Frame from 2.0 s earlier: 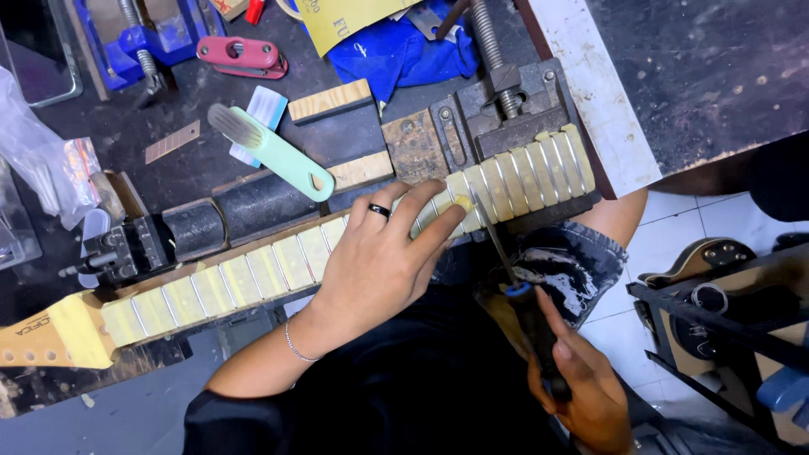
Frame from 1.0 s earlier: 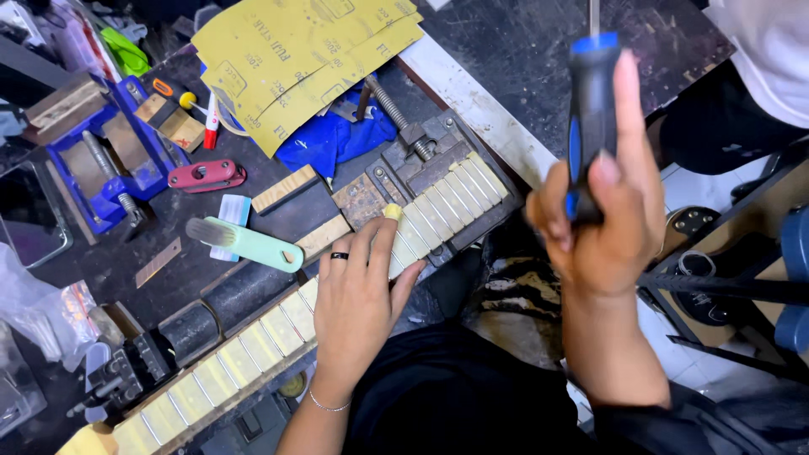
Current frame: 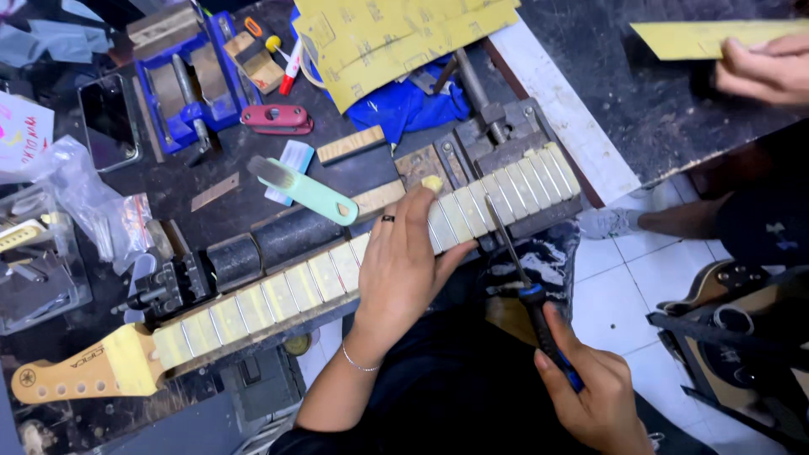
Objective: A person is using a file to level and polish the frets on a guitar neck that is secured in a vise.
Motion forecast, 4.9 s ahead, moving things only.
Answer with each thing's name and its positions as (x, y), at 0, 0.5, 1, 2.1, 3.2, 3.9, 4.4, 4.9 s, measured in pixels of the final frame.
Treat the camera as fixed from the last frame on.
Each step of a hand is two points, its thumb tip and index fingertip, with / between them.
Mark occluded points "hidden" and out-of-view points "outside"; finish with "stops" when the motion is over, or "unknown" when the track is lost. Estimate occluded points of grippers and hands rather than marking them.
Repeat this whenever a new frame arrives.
metal file with black and blue handle: (532, 293) (521, 313) (523, 311) (525, 314) (513, 286) (504, 268) (519, 299) (533, 315)
left hand: (473, 246)/(432, 193) (458, 249)/(467, 230) (463, 250)/(474, 230) (464, 244)/(464, 221) (438, 247)/(472, 234) (432, 248)/(468, 228) (450, 244)/(466, 222) (432, 247)/(475, 233)
right hand: (542, 360)/(554, 310) (531, 374)/(535, 325) (531, 377)/(538, 326) (538, 376)/(545, 332) (528, 352)/(531, 307) (522, 336)/(522, 289) (528, 356)/(530, 306) (557, 378)/(557, 328)

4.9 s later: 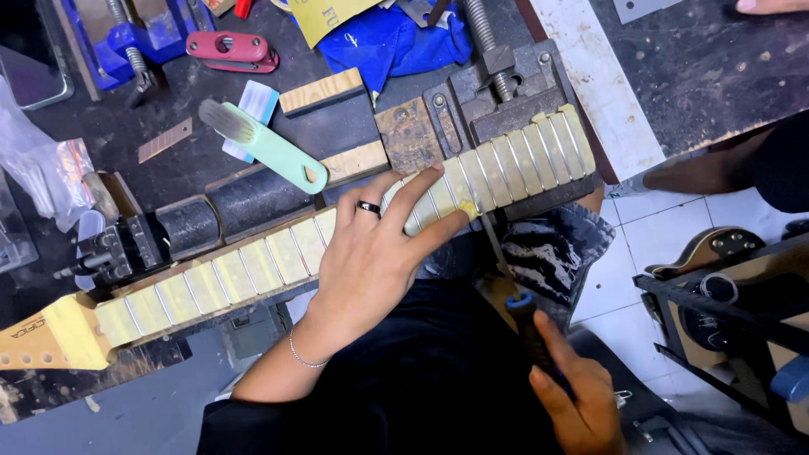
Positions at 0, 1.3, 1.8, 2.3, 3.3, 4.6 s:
metal file with black and blue handle: (520, 303) (580, 286) (579, 281) (567, 281) (514, 301) (509, 273)
left hand: (409, 231)/(461, 217) (468, 222)/(454, 147) (473, 220)/(444, 131) (470, 226)/(451, 132) (413, 232)/(456, 218) (411, 235)/(457, 214)
right hand: (538, 374)/(544, 320) (579, 347)/(601, 299) (566, 338)/(597, 301) (555, 343)/(576, 298) (534, 370)/(535, 315) (524, 344)/(527, 285)

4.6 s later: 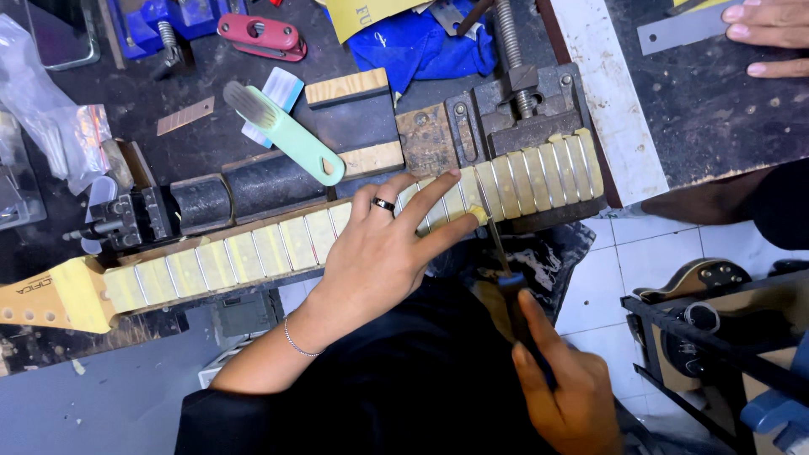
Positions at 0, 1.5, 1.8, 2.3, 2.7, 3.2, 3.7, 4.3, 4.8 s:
metal file with black and blue handle: (511, 282) (500, 258) (516, 288) (506, 270) (505, 275) (504, 277) (504, 264) (526, 291) outside
left hand: (422, 235)/(469, 220) (436, 228)/(468, 205) (428, 228)/(468, 204) (435, 227)/(468, 202) (428, 231)/(471, 219) (431, 229)/(473, 224) (422, 228)/(473, 229) (416, 229)/(474, 230) (435, 233)/(475, 208)
right hand: (518, 351)/(527, 294) (508, 333)/(519, 277) (525, 353)/(531, 295) (527, 338)/(528, 282) (522, 345)/(528, 286) (521, 346)/(525, 292) (521, 335)/(524, 281) (550, 352)/(544, 298) (805, 290)/outside

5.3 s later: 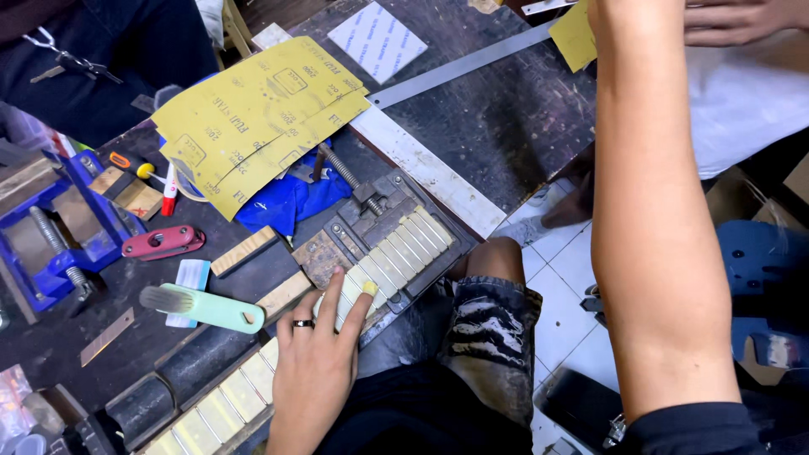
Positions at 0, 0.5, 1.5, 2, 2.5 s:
metal file with black and blue handle: (537, 109) (555, 16) (446, 371) (423, 342) (409, 328)
left hand: (350, 329)/(366, 295) (351, 323)/(362, 292) (334, 339)/(369, 304) stops
right hand: outside (546, 53)/(552, 12) (470, 429)/(465, 387) (447, 390)/(428, 354) (442, 382)/(417, 344)

